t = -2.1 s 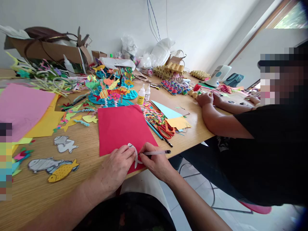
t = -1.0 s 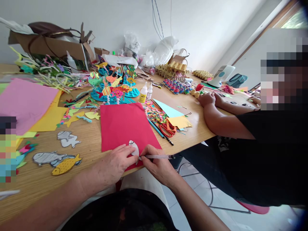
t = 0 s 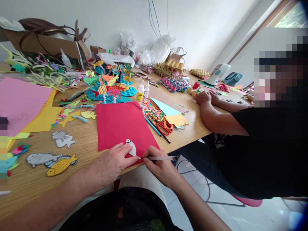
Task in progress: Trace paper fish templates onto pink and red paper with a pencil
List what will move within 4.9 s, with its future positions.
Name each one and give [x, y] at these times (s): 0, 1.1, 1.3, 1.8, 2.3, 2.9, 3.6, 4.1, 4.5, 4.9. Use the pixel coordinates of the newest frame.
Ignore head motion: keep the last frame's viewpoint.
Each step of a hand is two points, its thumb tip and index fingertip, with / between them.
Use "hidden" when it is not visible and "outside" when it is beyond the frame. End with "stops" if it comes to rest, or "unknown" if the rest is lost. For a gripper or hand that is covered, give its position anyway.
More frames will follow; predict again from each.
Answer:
translucent pen with black tip: [159, 158] [159, 157] [157, 156] [154, 154] [156, 155] [155, 155] [155, 158] [155, 159] [155, 160] [155, 156]
right hand: [145, 159]/[145, 162] [145, 160]/[145, 163] [143, 160]/[143, 163] [140, 158]/[140, 162] [141, 159]/[141, 161] [141, 159]/[141, 161] [140, 161]/[140, 164] [140, 162]/[139, 165] stops

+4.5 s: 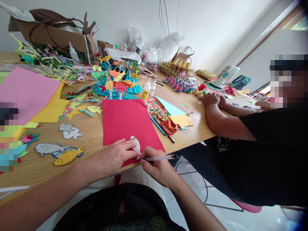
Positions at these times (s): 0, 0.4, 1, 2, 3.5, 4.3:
translucent pen with black tip: [160, 158] [160, 154] [158, 152] [156, 146] [159, 147] [171, 148]
left hand: [133, 158]/[139, 159] [132, 158]/[138, 159] [128, 153]/[138, 156] [122, 151]/[137, 151] [121, 147]/[137, 146] [134, 143]/[138, 145]
right hand: [142, 161]/[141, 163] [142, 160]/[143, 162] [142, 159]/[142, 160] [142, 153]/[141, 154] [141, 147]/[141, 149] [153, 145]/[152, 147]

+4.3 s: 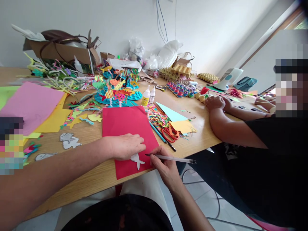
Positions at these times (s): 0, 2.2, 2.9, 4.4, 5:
translucent pen with black tip: [171, 158] [203, 173] [182, 172] [192, 161] [184, 162]
large white paper fish template: [135, 157] hidden hidden [44, 163] [44, 163]
small gray striped fish template: [45, 157] [45, 157] hidden [63, 158] [52, 144]
right hand: [151, 155]/[151, 157] [173, 160]/[172, 161] [151, 166]/[152, 172] [167, 153]/[168, 155] [157, 154]/[154, 153]

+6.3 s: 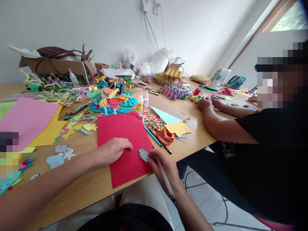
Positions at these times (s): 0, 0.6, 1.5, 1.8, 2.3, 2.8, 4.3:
translucent pen with black tip: [165, 178] [152, 181] [153, 183] [154, 178] [151, 178] [151, 181] [149, 176]
left hand: [122, 149]/[131, 154] [129, 151]/[139, 157] [134, 153]/[141, 157] [132, 155]/[140, 156] [130, 153]/[139, 156] [131, 154]/[139, 156] [131, 154]/[142, 158]
right hand: [151, 160]/[148, 155] [145, 164]/[142, 162] [146, 165]/[143, 165] [146, 167]/[145, 160] [144, 168]/[142, 160] [145, 168]/[142, 162] [142, 170]/[140, 159]

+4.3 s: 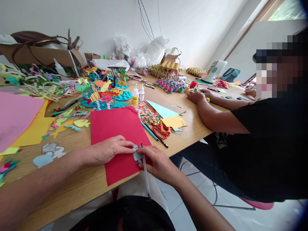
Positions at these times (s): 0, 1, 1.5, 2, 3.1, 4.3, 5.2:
translucent pen with black tip: [145, 171] [149, 174] [150, 174] [148, 176] [148, 174] [150, 146] [149, 148]
left hand: [126, 150]/[139, 153] [126, 150]/[137, 155] [126, 151]/[137, 155] [125, 151]/[136, 156] [121, 150]/[134, 156] [125, 163]/[140, 163] [126, 163]/[141, 163]
right hand: [138, 165]/[136, 155] [144, 164]/[138, 158] [146, 160]/[138, 159] [145, 161]/[138, 159] [139, 159]/[136, 158] [139, 157]/[138, 156] [139, 157]/[137, 157]

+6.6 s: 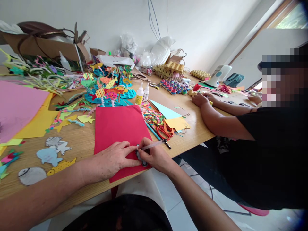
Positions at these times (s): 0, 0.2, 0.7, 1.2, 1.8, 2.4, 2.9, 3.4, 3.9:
translucent pen with black tip: [152, 145] [153, 145] [154, 146] [161, 156] [159, 155] [154, 145] [152, 145] [152, 144] [152, 141]
left hand: [127, 161]/[142, 163] [127, 161]/[142, 163] [126, 161]/[143, 163] [127, 160]/[142, 162] [130, 166]/[141, 160] stops

